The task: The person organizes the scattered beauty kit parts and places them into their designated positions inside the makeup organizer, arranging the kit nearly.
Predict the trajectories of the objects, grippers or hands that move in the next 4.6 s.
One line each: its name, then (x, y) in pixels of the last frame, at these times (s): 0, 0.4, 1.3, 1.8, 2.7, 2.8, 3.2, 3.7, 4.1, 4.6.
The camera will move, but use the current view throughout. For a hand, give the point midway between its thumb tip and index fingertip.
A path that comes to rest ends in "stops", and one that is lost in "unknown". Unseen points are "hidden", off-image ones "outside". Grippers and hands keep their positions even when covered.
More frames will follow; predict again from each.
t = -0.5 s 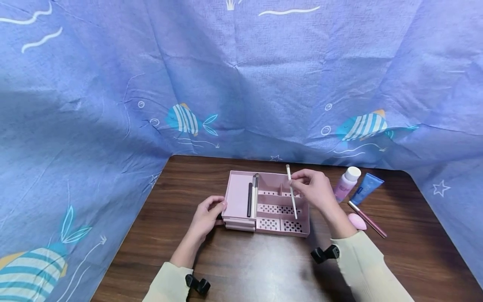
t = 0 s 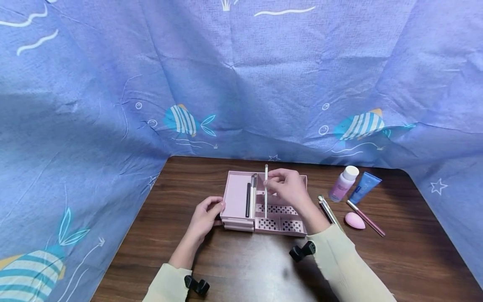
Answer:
slim white makeup brush: (266, 191) (254, 188) (246, 198) stops
right hand: (266, 181) (254, 180) (246, 186) (245, 188) (251, 190) (252, 190) (263, 191) (287, 192) (304, 197) (315, 204)

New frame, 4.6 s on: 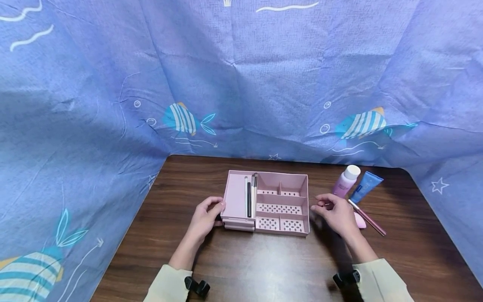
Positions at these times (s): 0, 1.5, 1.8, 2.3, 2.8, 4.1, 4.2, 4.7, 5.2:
black makeup brush: hidden (324, 211) (322, 213) (324, 213) (327, 213) (288, 194) (282, 191) (257, 192) (245, 195)
right hand: (316, 204) (323, 212) (323, 212) (325, 211) (325, 202) (289, 183) (283, 182) (258, 182) (248, 182)

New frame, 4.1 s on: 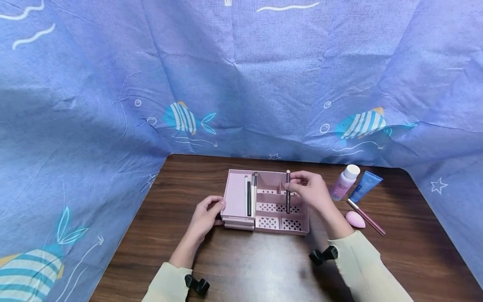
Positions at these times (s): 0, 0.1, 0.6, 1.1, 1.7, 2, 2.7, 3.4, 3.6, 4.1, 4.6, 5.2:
black makeup brush: (288, 193) (282, 191) (257, 191) (245, 194) (242, 197) stops
lavender brush with white bristles: (333, 216) (333, 216) (333, 216) (333, 216) (333, 216) (333, 216) (333, 216) (333, 216) (333, 216) hidden hidden (324, 205)
right hand: (289, 182) (282, 181) (258, 181) (248, 181) (244, 185) (243, 185) (246, 187) (268, 189) (279, 192) (303, 196) (319, 203) (324, 208)

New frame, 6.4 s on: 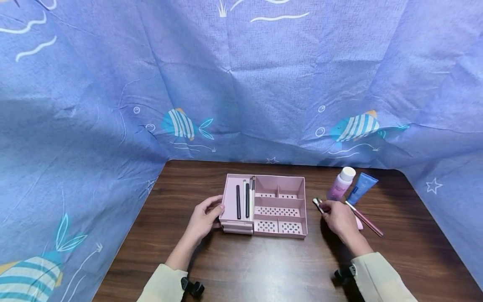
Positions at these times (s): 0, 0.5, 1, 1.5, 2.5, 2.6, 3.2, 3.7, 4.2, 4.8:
lavender brush with white bristles: (321, 211) (326, 214) (316, 203) (295, 195) (252, 188) (250, 189) (245, 196) (242, 199) stops
right hand: (324, 212) (323, 205) (315, 191) (294, 182) (252, 181) (250, 181) (245, 186) (244, 190) (244, 190) (254, 189)

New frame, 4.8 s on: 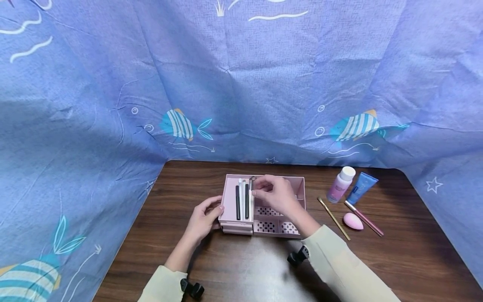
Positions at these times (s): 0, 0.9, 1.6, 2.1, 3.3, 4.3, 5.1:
gold makeup brush: (334, 219) (334, 219) (334, 219) (334, 219) (320, 210) (318, 206) (293, 193)
right hand: (253, 190) (299, 197) (318, 205) (319, 209) (325, 211) (318, 195) (295, 183)

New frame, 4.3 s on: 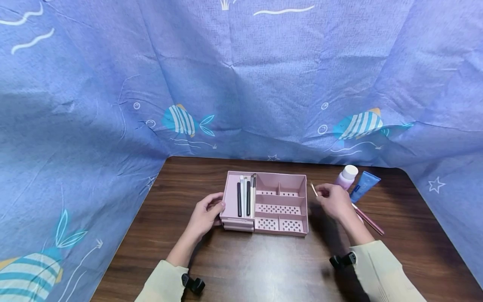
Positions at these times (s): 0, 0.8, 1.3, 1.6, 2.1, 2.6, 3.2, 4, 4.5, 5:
gold makeup brush: (321, 204) (296, 191) (273, 189) (261, 187) (248, 188) (244, 193) stops
right hand: (319, 194) (297, 181) (273, 180) (262, 179) (249, 180) (245, 183) (243, 188) (243, 188) (241, 191) (255, 194)

